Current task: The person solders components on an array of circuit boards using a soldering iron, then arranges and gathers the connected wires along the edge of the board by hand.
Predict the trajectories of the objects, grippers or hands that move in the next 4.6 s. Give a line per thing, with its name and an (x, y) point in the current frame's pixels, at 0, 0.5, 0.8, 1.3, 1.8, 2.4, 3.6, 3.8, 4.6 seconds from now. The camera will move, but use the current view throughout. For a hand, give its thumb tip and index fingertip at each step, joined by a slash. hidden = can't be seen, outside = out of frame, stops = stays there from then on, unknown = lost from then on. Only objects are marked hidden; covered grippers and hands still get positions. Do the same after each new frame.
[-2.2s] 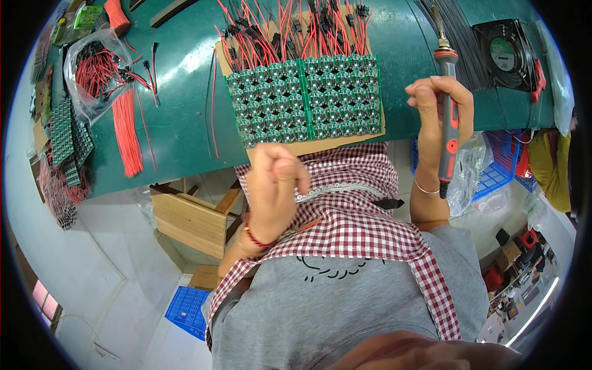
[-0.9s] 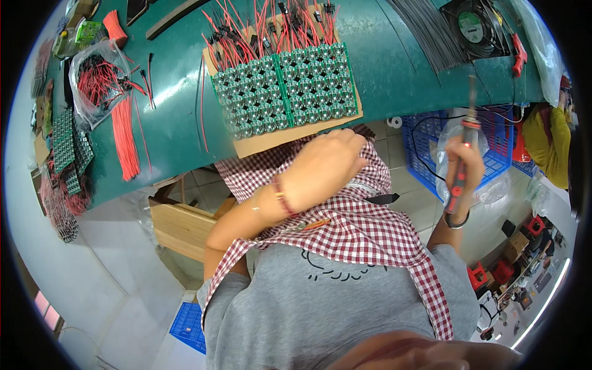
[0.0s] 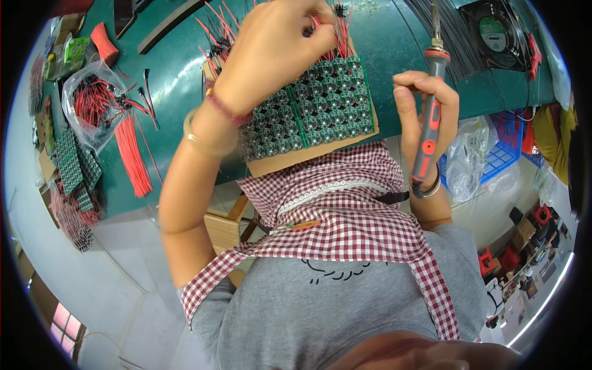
grey and red soldering iron: (435, 92) (454, 120) (431, 116) (429, 111) (411, 108) (407, 108) (403, 107) stops
left hand: (328, 23)/(318, 22) (358, 49)/(357, 43) (356, 48)/(355, 43) (359, 42)/(360, 42) (356, 41)/(356, 38) (355, 42)/(356, 42) (348, 42)/(350, 39) (348, 42)/(353, 40) (346, 42)/(362, 36)
right hand: (398, 92)/(416, 82) (440, 131)/(449, 103) (409, 125)/(421, 100) (405, 112)/(419, 93) (376, 111)/(394, 97) (374, 107)/(389, 96) (372, 105)/(384, 94) unknown

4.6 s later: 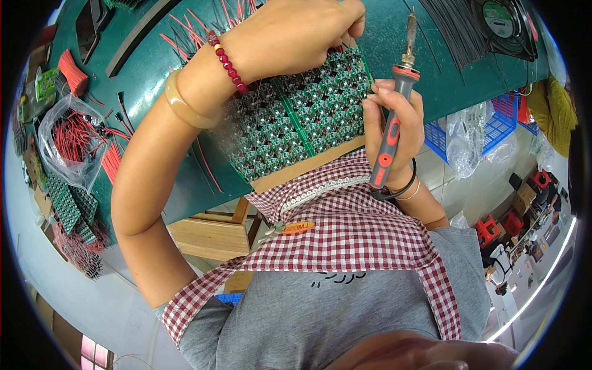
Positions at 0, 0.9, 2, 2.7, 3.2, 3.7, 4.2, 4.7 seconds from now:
grey and red soldering iron: (400, 100) (398, 96) (400, 62) (407, 64) (433, 83) (453, 105) (441, 97) (435, 90)
green circuit board panel with red and black wires: (295, 117) (296, 117) (300, 119) (299, 121) (302, 128) (325, 144) (298, 139) (298, 134)
left hand: (333, 35)/(350, 26) (345, 33)/(345, 23) (331, 16)/(331, 9) (341, 30)/(339, 22) (338, 56)/(350, 47) (356, 55)/(362, 50) (346, 58)/(339, 56) (337, 42)/(333, 40)
right hand: (367, 99)/(381, 88) (366, 100)/(380, 85) (369, 65)/(380, 43) (373, 68)/(390, 46) (380, 90)/(406, 84) (386, 111)/(430, 113) (377, 103)/(413, 102) (376, 97)/(412, 93)

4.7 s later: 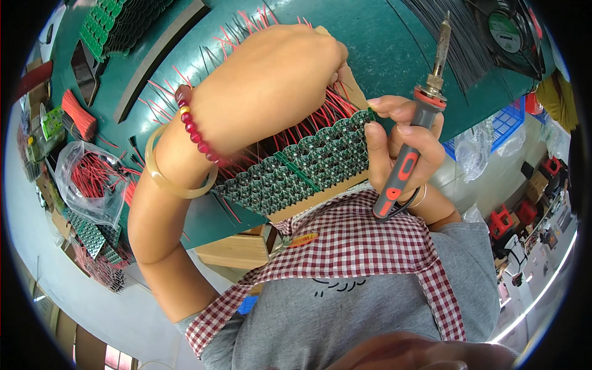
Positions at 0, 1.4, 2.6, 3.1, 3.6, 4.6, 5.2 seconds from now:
grey and red soldering iron: (424, 116) (417, 114) (410, 106) stops
thin solder wire: hidden hidden hidden (303, 59) (308, 58) (327, 80) (333, 81)
left hand: (325, 73)/(322, 69) outside (278, 64)/(304, 58) (298, 61)/(298, 49) (302, 61)/(295, 49) (322, 78)/(319, 62) (328, 84)/(330, 72)
right hand: (367, 125)/(398, 125) (368, 122)/(394, 126) (365, 115)/(388, 108) (365, 115)/(390, 106) (369, 109)/(398, 100) (368, 107)/(394, 99) (366, 109)/(389, 99)

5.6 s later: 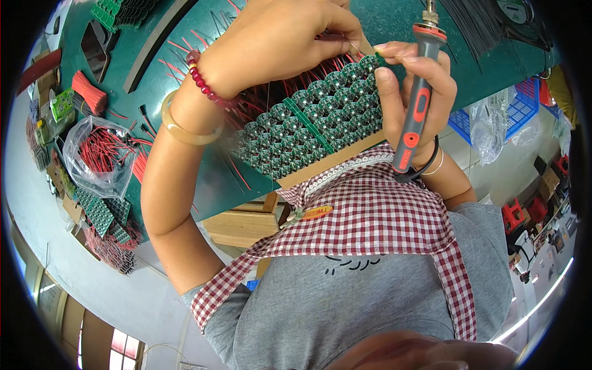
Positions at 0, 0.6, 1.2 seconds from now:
grey and red soldering iron: (426, 63) (424, 59) (431, 130)
green circuit board panel with red and black wires: (309, 124) (311, 124) (302, 111)
thin solder wire: (352, 45) (357, 48) (344, 34)
left hand: (349, 46)/(356, 40) (355, 51)/(355, 42) (344, 37)/(342, 27)
right hand: (380, 68)/(402, 55) (381, 67)/(405, 53) (427, 138)/(430, 115)

